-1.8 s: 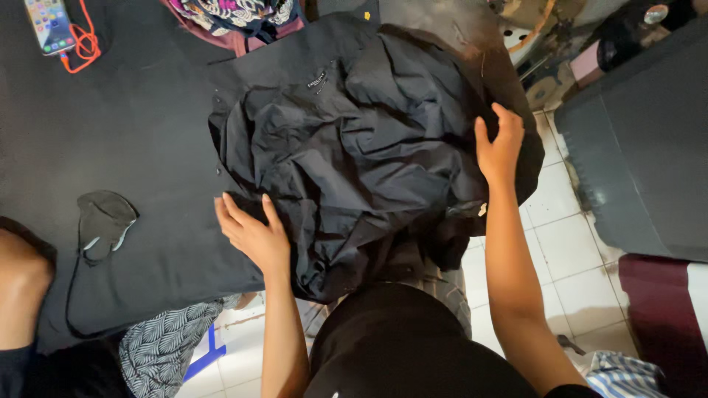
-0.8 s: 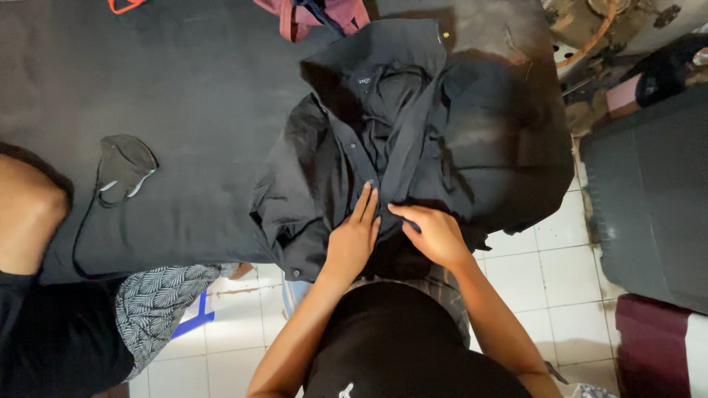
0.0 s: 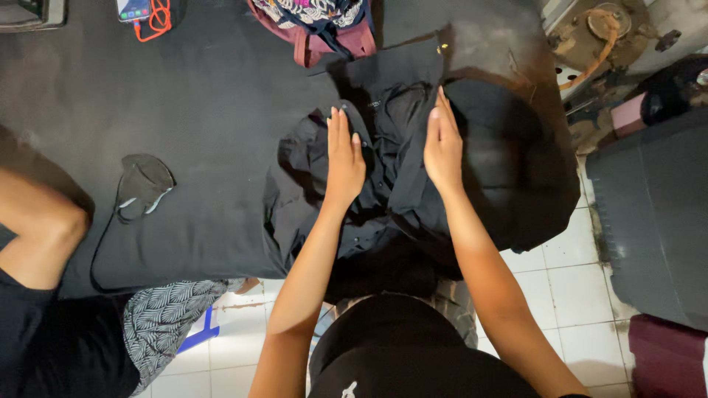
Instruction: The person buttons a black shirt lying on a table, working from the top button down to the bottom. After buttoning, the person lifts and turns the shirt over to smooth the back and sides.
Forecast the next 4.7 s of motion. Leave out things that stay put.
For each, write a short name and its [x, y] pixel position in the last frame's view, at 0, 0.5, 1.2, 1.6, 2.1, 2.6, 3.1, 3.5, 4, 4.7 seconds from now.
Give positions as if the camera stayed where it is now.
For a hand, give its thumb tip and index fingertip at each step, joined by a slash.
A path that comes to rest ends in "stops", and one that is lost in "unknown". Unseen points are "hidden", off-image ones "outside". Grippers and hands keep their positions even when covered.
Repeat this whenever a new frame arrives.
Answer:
left hand: [356, 137]/[341, 112] [365, 139]/[356, 110] [351, 140]/[351, 122] [363, 143]/[353, 137] [357, 142]/[353, 139] [359, 145]/[357, 141] [362, 146]/[359, 143] [363, 147]/[361, 144] stops
right hand: [436, 114]/[437, 94] [380, 145]/[390, 111] [381, 139]/[389, 114] [373, 145]/[388, 131] [391, 142]/[393, 135] [370, 146]/[372, 135] [372, 146]/[372, 138] [371, 148]/[373, 140] stops

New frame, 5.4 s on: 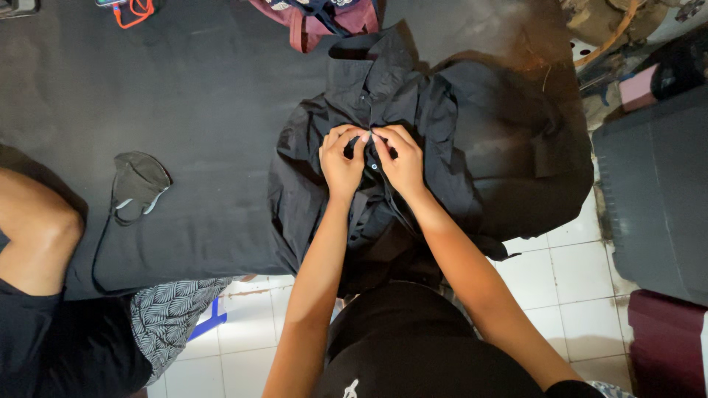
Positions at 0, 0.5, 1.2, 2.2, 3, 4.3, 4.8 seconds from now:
left hand: [367, 137]/[364, 134] [364, 140]/[363, 137] [364, 139]/[365, 130] [361, 140]/[363, 134] [366, 136]/[352, 119] [350, 102]/[344, 84] [349, 101]/[343, 84]
right hand: [375, 138]/[376, 129] [371, 141]/[376, 133] [373, 143]/[378, 136] [378, 139]/[376, 135] [371, 139]/[375, 135] [377, 94]/[383, 90] [380, 92]/[383, 84]

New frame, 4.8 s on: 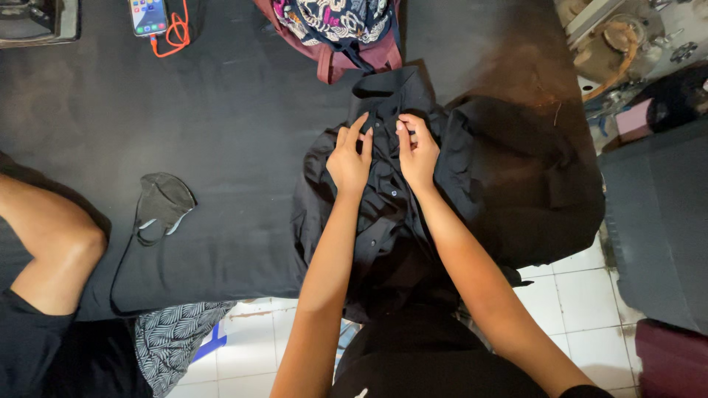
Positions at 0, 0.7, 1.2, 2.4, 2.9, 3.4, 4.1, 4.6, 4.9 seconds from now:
left hand: [370, 131]/[366, 115] [371, 127]/[369, 104] [363, 122]/[358, 100] [362, 184]/[357, 158] [377, 169]/[377, 157] [393, 187]/[384, 185] [389, 191]/[387, 185] [392, 190]/[390, 184] [395, 191]/[395, 183]
right hand: [400, 123]/[403, 115] [389, 127]/[400, 101] [392, 129]/[411, 105] [431, 173]/[441, 149] [409, 167]/[416, 151] [414, 186]/[415, 184] [405, 188]/[410, 182] [397, 190]/[403, 185] [407, 190]/[411, 190]

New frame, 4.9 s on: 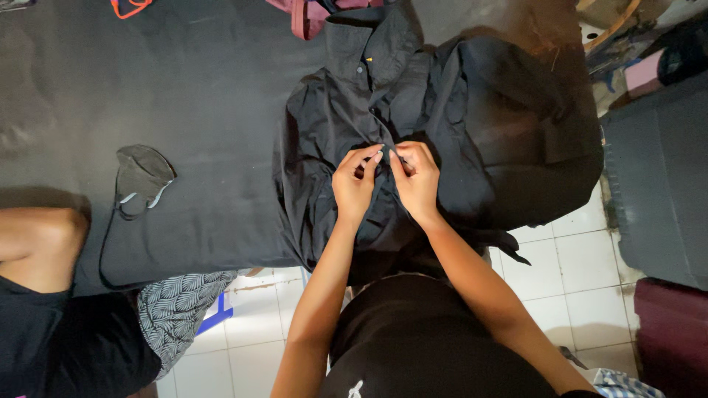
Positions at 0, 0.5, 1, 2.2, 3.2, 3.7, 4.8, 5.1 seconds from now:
black button-up shirt: [405, 149] [405, 151] [402, 150] [399, 155] [401, 159] [402, 156] [396, 121] [397, 125]
left hand: [379, 155]/[379, 147] [378, 157]/[372, 148] [376, 157]/[367, 148] [371, 162]/[375, 153] [367, 164]/[368, 160] [373, 165]/[372, 155] [346, 100]/[330, 70] [345, 187]/[327, 171]
right hand: [392, 153]/[395, 152] [386, 157]/[390, 149] [383, 160]/[383, 150] [380, 166]/[383, 154] [380, 174]/[380, 165] [381, 164]/[386, 159] [386, 98]/[392, 71] [416, 176]/[424, 156]

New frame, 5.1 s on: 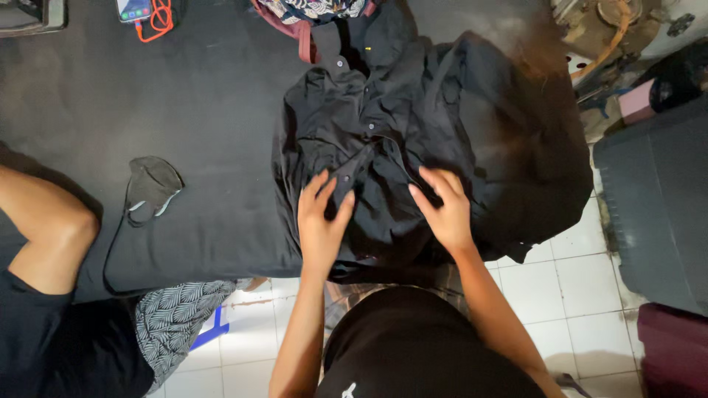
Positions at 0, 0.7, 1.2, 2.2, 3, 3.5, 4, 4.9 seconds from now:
left hand: [348, 201]/[331, 185] [388, 272]/[374, 243] [379, 188]/[372, 176] [384, 190]/[378, 186] [377, 188]/[375, 186] [377, 189]/[376, 187] [377, 190]/[375, 187] [380, 193]/[385, 177]
right hand: [416, 191]/[423, 173] [413, 232]/[417, 217] [394, 187]/[401, 171] [390, 184]/[396, 181] [395, 176]/[401, 171] [388, 189]/[387, 180] [386, 191]/[387, 182] [387, 195]/[389, 185]

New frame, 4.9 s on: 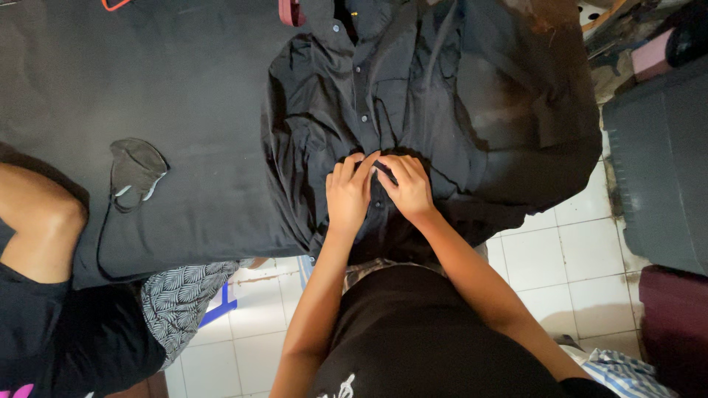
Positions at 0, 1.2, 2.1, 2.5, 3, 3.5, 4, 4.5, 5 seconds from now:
black button-up shirt: [393, 127] [392, 131] [401, 130] [396, 116] [394, 122] [391, 119] [389, 119] [388, 118] [385, 114]
left hand: [372, 169]/[376, 151] [376, 169]/[376, 154] [355, 123]/[347, 98] [347, 103]/[348, 88] [327, 196]/[327, 190] [357, 200]/[349, 193] [367, 188]/[363, 182] [365, 188]/[358, 178] [374, 189]/[370, 178]
right hand: [380, 171]/[381, 159] [384, 161]/[384, 156] [402, 131]/[407, 100] [404, 103]/[407, 85] [436, 160]/[446, 156] [405, 197]/[405, 176] [405, 174]/[410, 171] [405, 168]/[408, 166] [380, 181]/[384, 174]

